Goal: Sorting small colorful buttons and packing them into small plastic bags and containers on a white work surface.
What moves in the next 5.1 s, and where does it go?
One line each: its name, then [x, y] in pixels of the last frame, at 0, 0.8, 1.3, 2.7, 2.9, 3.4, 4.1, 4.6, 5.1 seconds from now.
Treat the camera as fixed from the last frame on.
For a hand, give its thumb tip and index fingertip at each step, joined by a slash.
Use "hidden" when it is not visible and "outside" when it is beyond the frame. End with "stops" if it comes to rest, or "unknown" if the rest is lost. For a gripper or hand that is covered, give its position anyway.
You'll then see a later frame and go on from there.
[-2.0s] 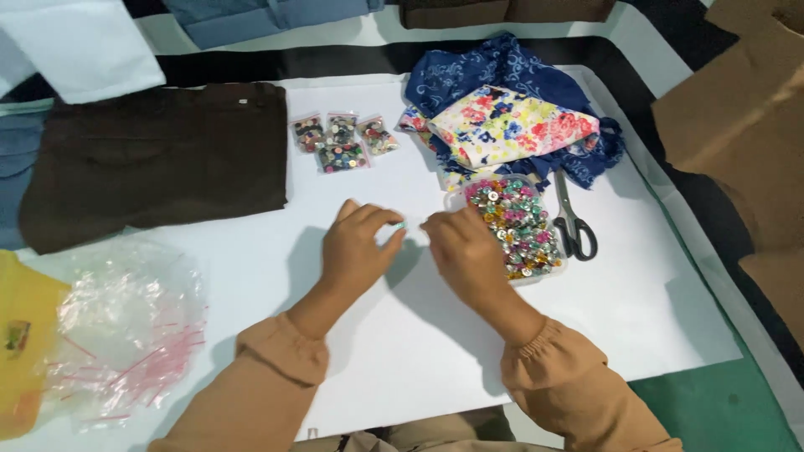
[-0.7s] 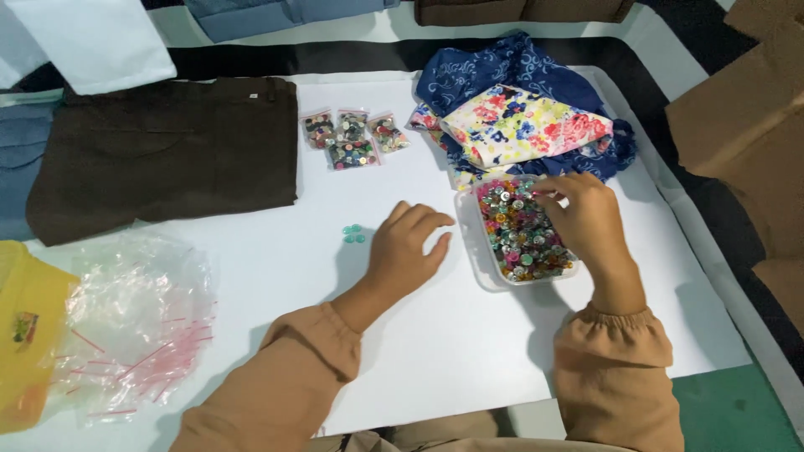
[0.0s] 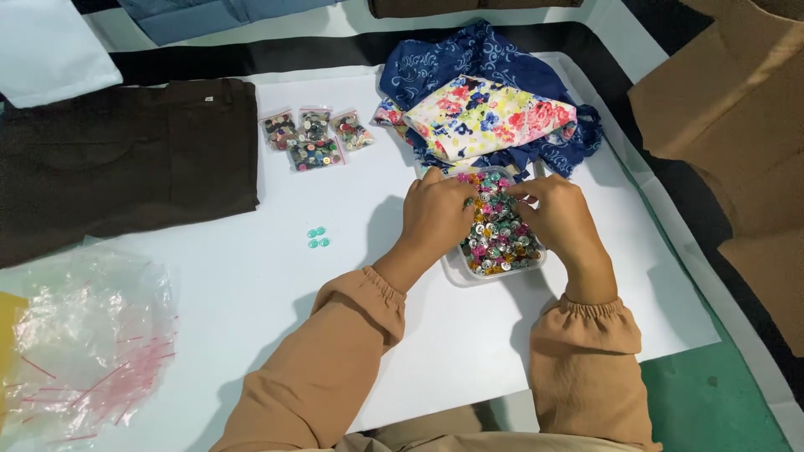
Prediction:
left hand: [468, 207]/[474, 195] [340, 235]/[338, 226] [305, 265]/[302, 252] [460, 191]/[473, 173] [457, 191]/[469, 177] [462, 192]/[468, 184] [470, 199]/[471, 190] [328, 230]/[327, 224] [312, 285]/[313, 278]
right hand: [520, 207]/[508, 190] [384, 246]/[374, 244] [329, 257]/[320, 242] [515, 201]/[504, 186] [514, 203]/[503, 187] [508, 205]/[498, 189] [506, 203]/[496, 187] [448, 190]/[450, 180] [330, 283]/[319, 264]

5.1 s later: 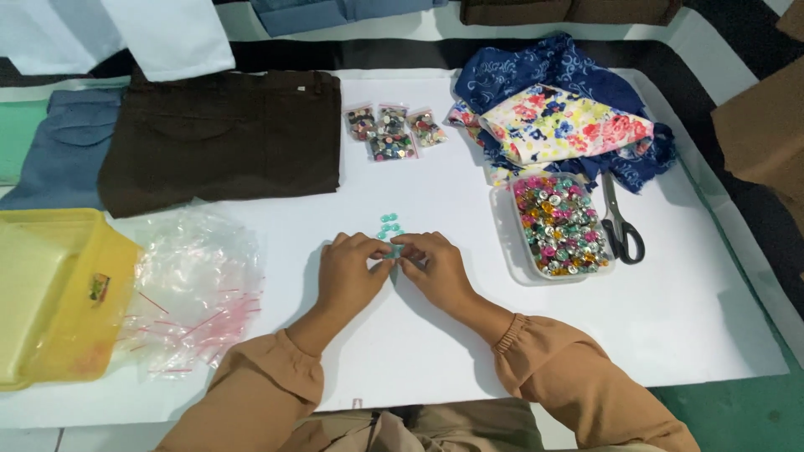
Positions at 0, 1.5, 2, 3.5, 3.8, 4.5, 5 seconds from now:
small clear zip bag: hidden hidden [174, 320] [335, 209] [349, 220] [327, 205] [328, 206]
left hand: [386, 260]/[387, 254] [176, 330]/[169, 307] [172, 327]/[168, 315] [340, 210]/[335, 209] [353, 221]/[343, 213] [346, 209]/[323, 180] [349, 209]/[324, 183]
right hand: [402, 261]/[394, 242] [197, 342]/[196, 314] [202, 309]/[188, 308] [352, 199]/[341, 186] [354, 208]/[350, 204] [376, 208]/[365, 200] [379, 235]/[374, 236]

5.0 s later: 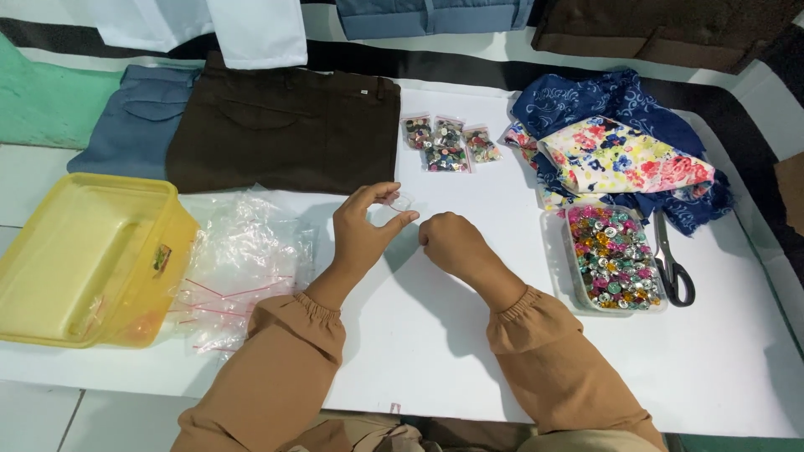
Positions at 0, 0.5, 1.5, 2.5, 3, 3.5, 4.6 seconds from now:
small clear zip bag: [397, 210] [398, 212] [405, 217] [405, 219] [409, 225] stops
left hand: [416, 215]/[397, 187] [417, 217]/[397, 188] [426, 224]/[410, 192] [425, 226]/[410, 194] [439, 237]/[424, 202] stops
right hand: [432, 244]/[427, 244] [443, 257]/[437, 257] [446, 225]/[440, 215] [446, 245]/[442, 243] [424, 221]/[420, 201] [451, 237]/[443, 230] [448, 234]/[432, 221]

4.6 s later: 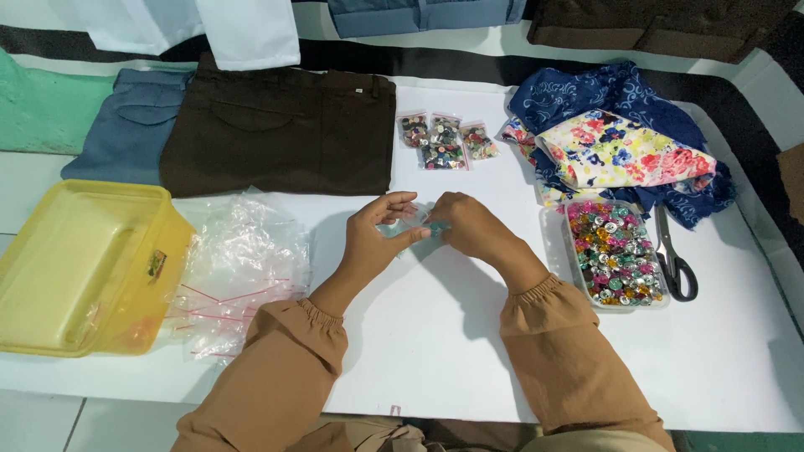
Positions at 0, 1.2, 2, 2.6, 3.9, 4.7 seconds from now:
small clear zip bag: [407, 222] [410, 228] [427, 232] [406, 242] [84, 311] hidden
left hand: [428, 233]/[415, 197] [427, 234]/[406, 184] [431, 247]/[431, 206] [399, 223]/[401, 218] [75, 312]/[77, 302] [103, 216]/[100, 196]
right hand: [443, 232]/[428, 220] [427, 211]/[420, 191] [442, 213]/[439, 208] [417, 221]/[417, 213] [116, 273]/[125, 279] [142, 222]/[141, 218]

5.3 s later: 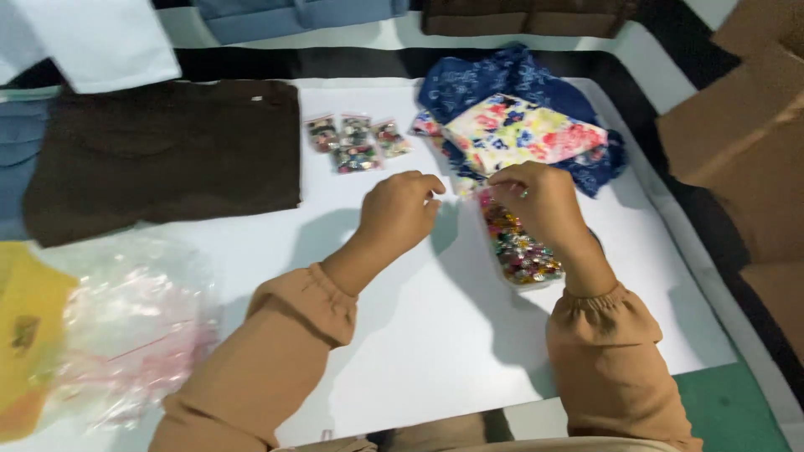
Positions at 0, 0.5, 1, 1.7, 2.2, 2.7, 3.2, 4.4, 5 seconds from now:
left hand: [431, 204]/[438, 195] [490, 191]/[499, 183] [499, 197]/[503, 183] [499, 185]/[504, 177] [356, 256]/[362, 234] [359, 260]/[367, 226] [459, 212]/[464, 199] [497, 195]/[495, 191] [462, 185]/[456, 182]
right hand: [496, 191]/[489, 182] [515, 197]/[504, 190] [520, 201]/[511, 190] [525, 178]/[523, 169] [387, 245]/[381, 239] [379, 245]/[372, 239] [520, 180]/[511, 168] [513, 195]/[508, 190] [500, 177]/[496, 173]

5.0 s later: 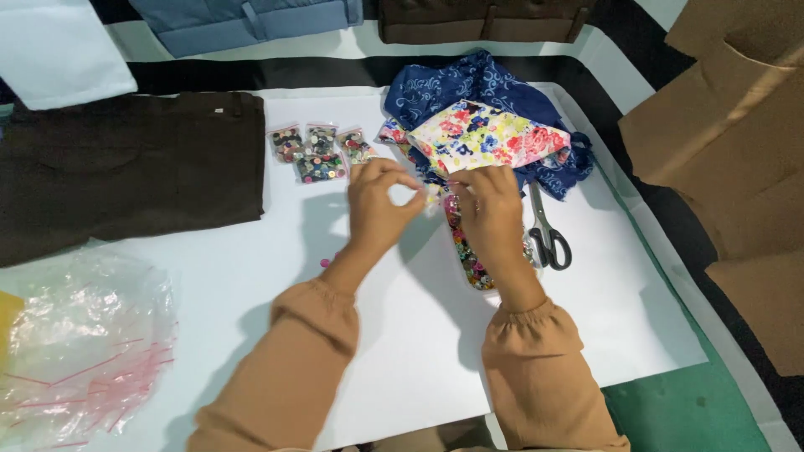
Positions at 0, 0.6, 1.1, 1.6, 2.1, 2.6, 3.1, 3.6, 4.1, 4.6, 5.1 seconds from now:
pink button: hidden hidden hidden hidden hidden hidden hidden [449, 214] [328, 286] stops
pink button: hidden hidden hidden hidden hidden hidden hidden [476, 201] [351, 275] stops
left hand: [421, 192]/[415, 190] [322, 280]/[316, 279] [385, 238]/[384, 231] [449, 198]/[451, 197] [452, 201]/[453, 195] [445, 210]/[450, 207] [451, 219]/[454, 215] [441, 219]/[449, 212] [326, 294]/[326, 283] [342, 293]/[334, 277] [475, 276]/[479, 263]
right hand: [456, 184]/[451, 179] [347, 272]/[344, 270] [454, 195]/[443, 185] [474, 196]/[476, 192] [473, 201]/[476, 195] [488, 206]/[488, 198] [494, 234]/[485, 225] [485, 209]/[481, 198] [357, 274]/[351, 269] [361, 278]/[352, 265] [528, 264]/[516, 253]

